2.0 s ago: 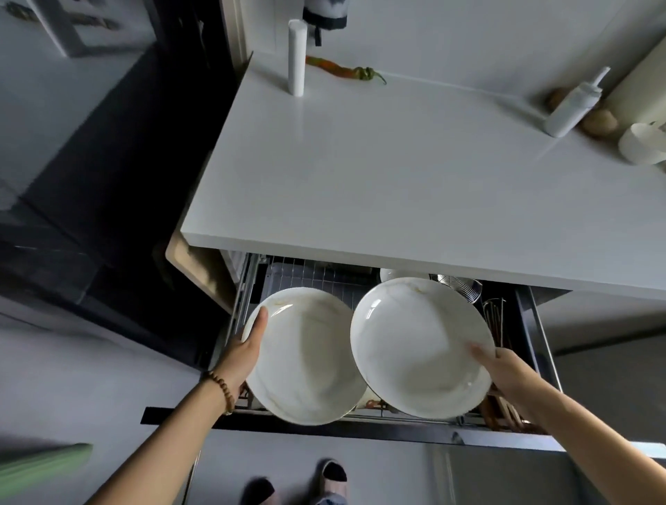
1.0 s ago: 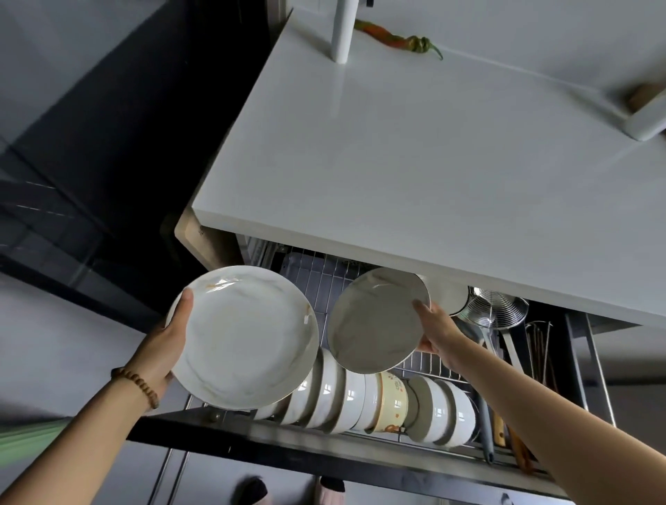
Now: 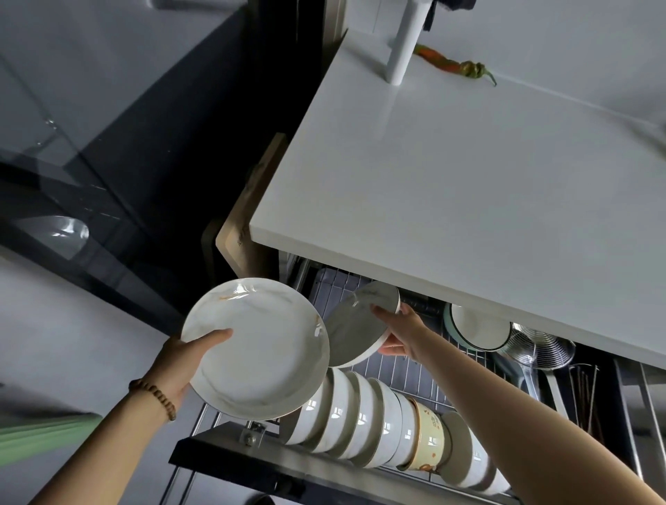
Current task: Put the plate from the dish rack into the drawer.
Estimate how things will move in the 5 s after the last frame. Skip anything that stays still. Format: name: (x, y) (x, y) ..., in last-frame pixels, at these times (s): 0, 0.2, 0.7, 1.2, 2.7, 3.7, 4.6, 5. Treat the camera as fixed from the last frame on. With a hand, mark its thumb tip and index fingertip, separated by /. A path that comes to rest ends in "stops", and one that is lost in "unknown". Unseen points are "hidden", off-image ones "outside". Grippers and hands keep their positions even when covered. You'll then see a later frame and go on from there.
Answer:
white marbled plate: (360, 325) (357, 322) (352, 312) (354, 305) (371, 301) (358, 308) stops
white marbled plate: (256, 349) (253, 346) (259, 348) (263, 345) (436, 347) (389, 319) (381, 314) (380, 314)
left hand: (233, 333)/(223, 329) (230, 330)/(220, 327) (234, 331)/(223, 330) (238, 329)/(227, 329) (369, 322)/(362, 335) (356, 315)/(329, 330) (359, 315)/(331, 333) (363, 316)/(334, 333)
right hand: (370, 305)/(383, 307) (364, 296)/(377, 295) (356, 276)/(369, 282) (338, 301)/(373, 281) (493, 331)/(468, 329) (429, 292)/(426, 288) (397, 281)/(408, 277) (391, 282)/(401, 278)

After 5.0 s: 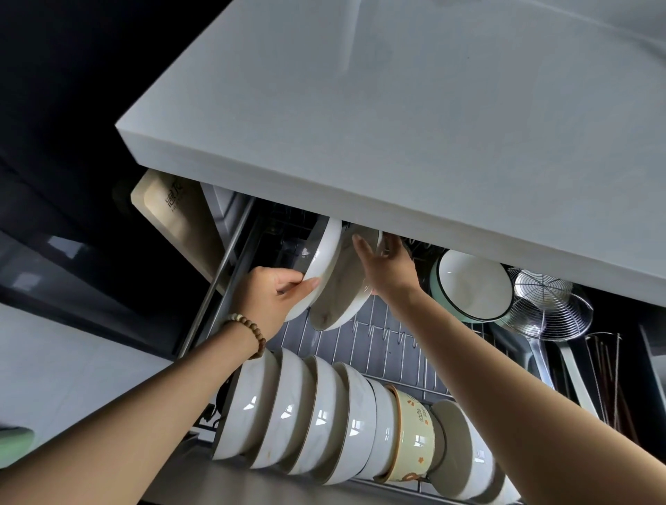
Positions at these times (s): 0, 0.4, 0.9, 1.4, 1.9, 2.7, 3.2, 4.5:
white marbled plate: (346, 278) (342, 278) (349, 278) (350, 278) (361, 275) stops
left hand: (319, 278)/(278, 302) (320, 277)/(280, 299) (329, 278)/(294, 303) (320, 287)/(318, 277) (341, 292)/(322, 261) unknown
right hand: (357, 234)/(374, 233) (353, 233)/(372, 231) (348, 235)/(373, 223) (358, 257)/(381, 242) (396, 285)/(417, 264) unknown

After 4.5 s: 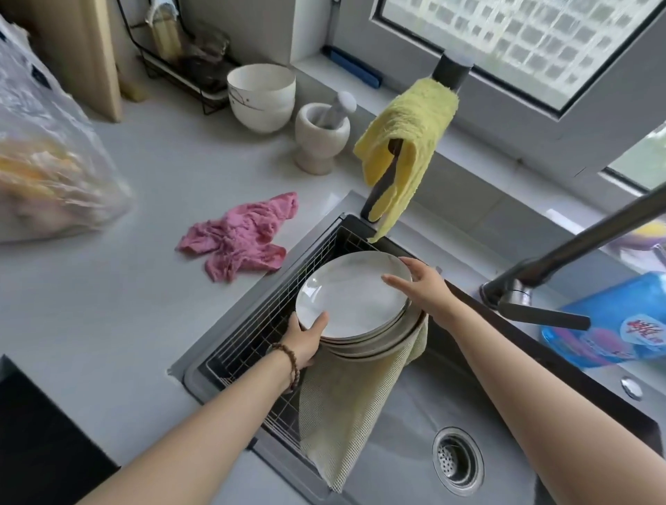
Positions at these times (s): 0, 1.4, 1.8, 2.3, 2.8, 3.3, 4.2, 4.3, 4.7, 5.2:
white marbled plate: (352, 295) outside hidden hidden hidden hidden hidden hidden hidden hidden
left hand: (326, 309)/(301, 309) outside/(14, 426) unknown
right hand: (381, 276)/(398, 256) outside/(214, 420) unknown

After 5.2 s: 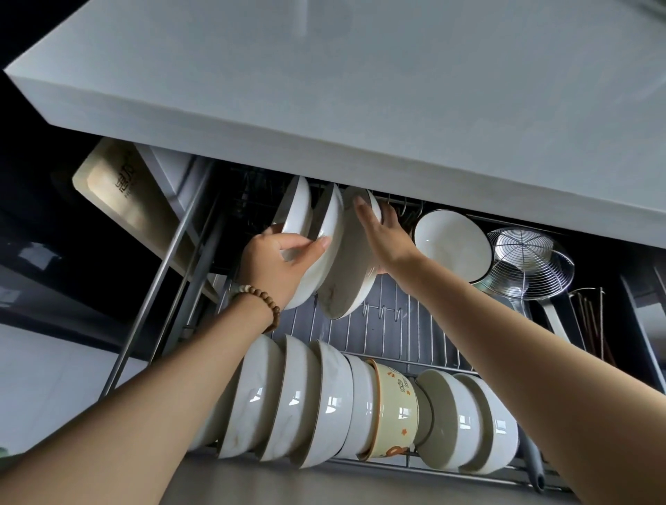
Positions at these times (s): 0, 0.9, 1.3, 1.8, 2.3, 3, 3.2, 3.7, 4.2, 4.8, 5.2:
white marbled plate: (293, 212) (293, 212) (293, 212) (294, 226) (291, 244) stops
left hand: (328, 234)/(321, 249) (342, 243)/(338, 250) (328, 249)/(332, 242) (300, 227)/(304, 221) (304, 231)/(305, 225) unknown
right hand: (357, 196)/(375, 195) (336, 226)/(335, 244) (334, 234)/(346, 224) (327, 234)/(350, 227) (351, 246)/(371, 232) unknown

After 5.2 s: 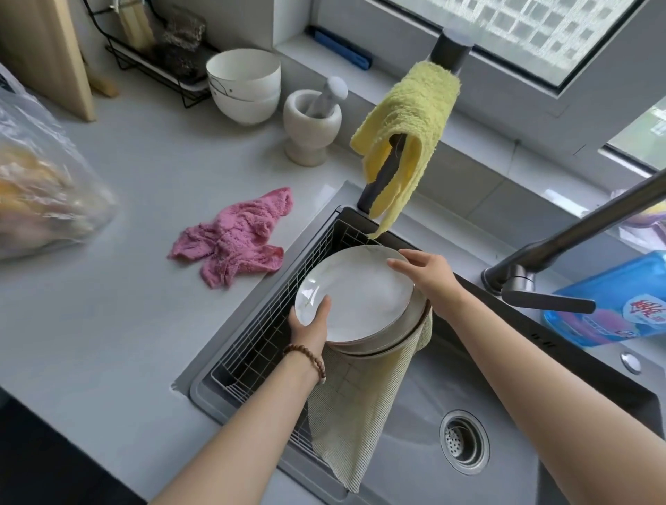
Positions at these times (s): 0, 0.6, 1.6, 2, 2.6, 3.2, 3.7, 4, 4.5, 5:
left hand: (329, 294)/(298, 302) (324, 295)/(286, 286) unknown
right hand: (386, 260)/(397, 250) (398, 278)/(421, 261) unknown

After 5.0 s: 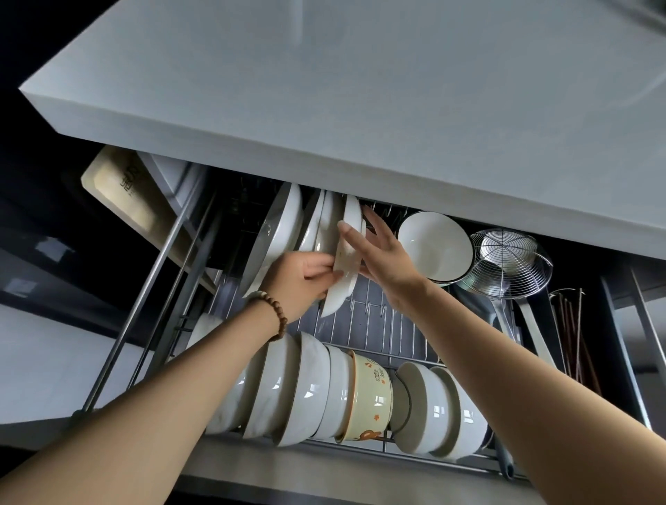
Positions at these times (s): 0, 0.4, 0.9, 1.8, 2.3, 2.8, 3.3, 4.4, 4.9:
left hand: (340, 272)/(349, 269) (339, 268)/(340, 247) (333, 269)/(330, 254) unknown
right hand: (336, 226)/(361, 205) (338, 235)/(360, 214) (354, 246)/(369, 224) unknown

